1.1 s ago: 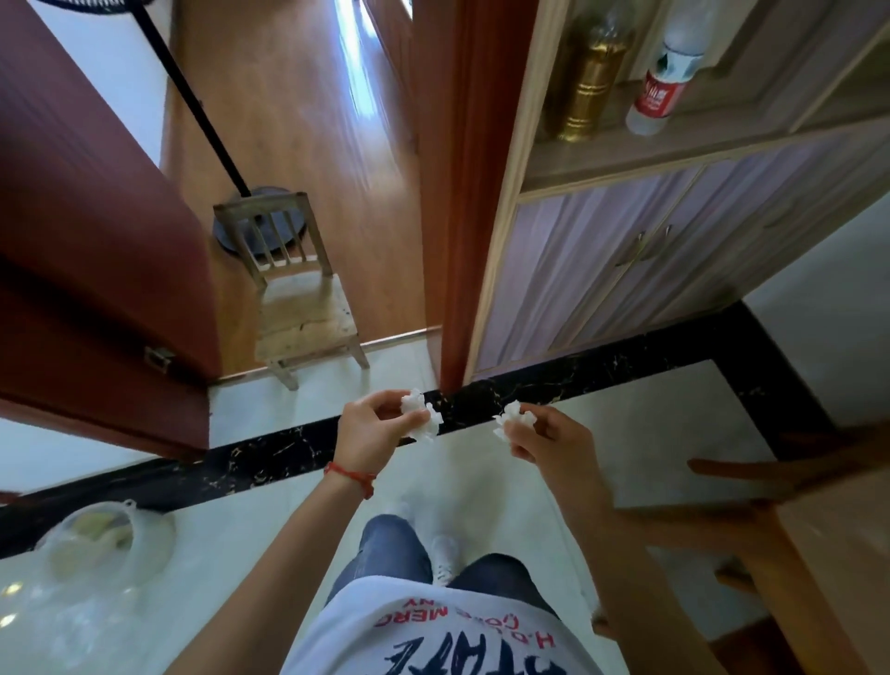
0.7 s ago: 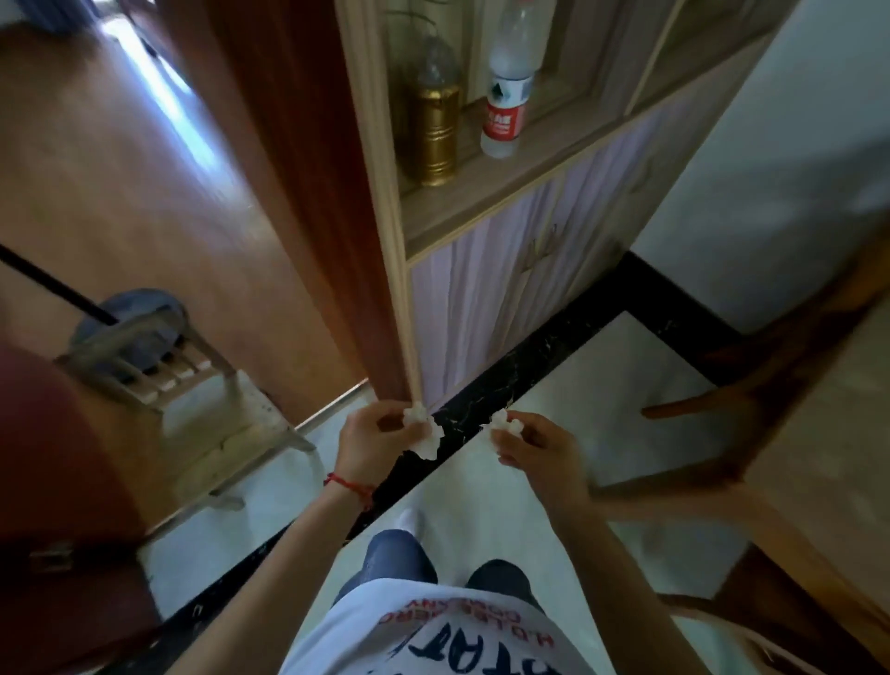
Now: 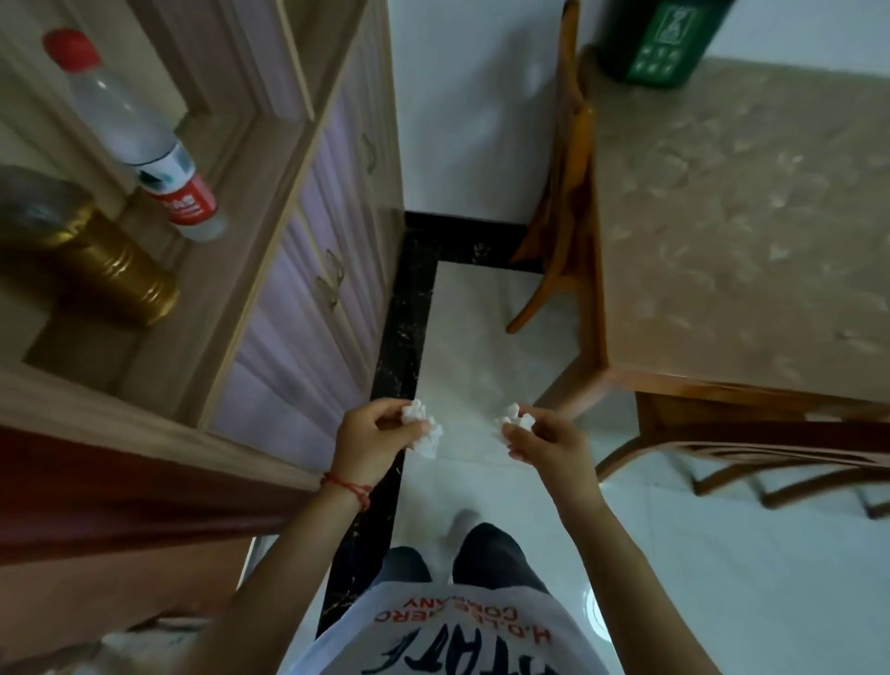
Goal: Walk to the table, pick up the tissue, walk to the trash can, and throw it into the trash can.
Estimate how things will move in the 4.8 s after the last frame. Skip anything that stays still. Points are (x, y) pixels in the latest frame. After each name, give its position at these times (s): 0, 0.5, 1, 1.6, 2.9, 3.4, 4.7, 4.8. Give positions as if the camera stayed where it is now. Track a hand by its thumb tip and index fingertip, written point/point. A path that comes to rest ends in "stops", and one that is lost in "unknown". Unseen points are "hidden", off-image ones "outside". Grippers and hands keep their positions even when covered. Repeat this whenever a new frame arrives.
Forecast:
crumpled white tissue: (424, 429) (465, 281) (479, 160) (473, 53) outside outside outside outside
crumpled white tissue: (516, 420) (536, 271) (534, 154) (520, 41) outside outside hidden hidden
left hand: (425, 425)/(421, 405) (467, 276)/(465, 258) (481, 156)/(482, 136) (476, 49)/(476, 31) outside outside outside outside
right hand: (502, 423)/(503, 416) (528, 275)/(528, 271) (530, 153)/(530, 149) (516, 42)/(517, 37) outside outside (629, 31)/(653, 23) (626, 35)/(650, 25)

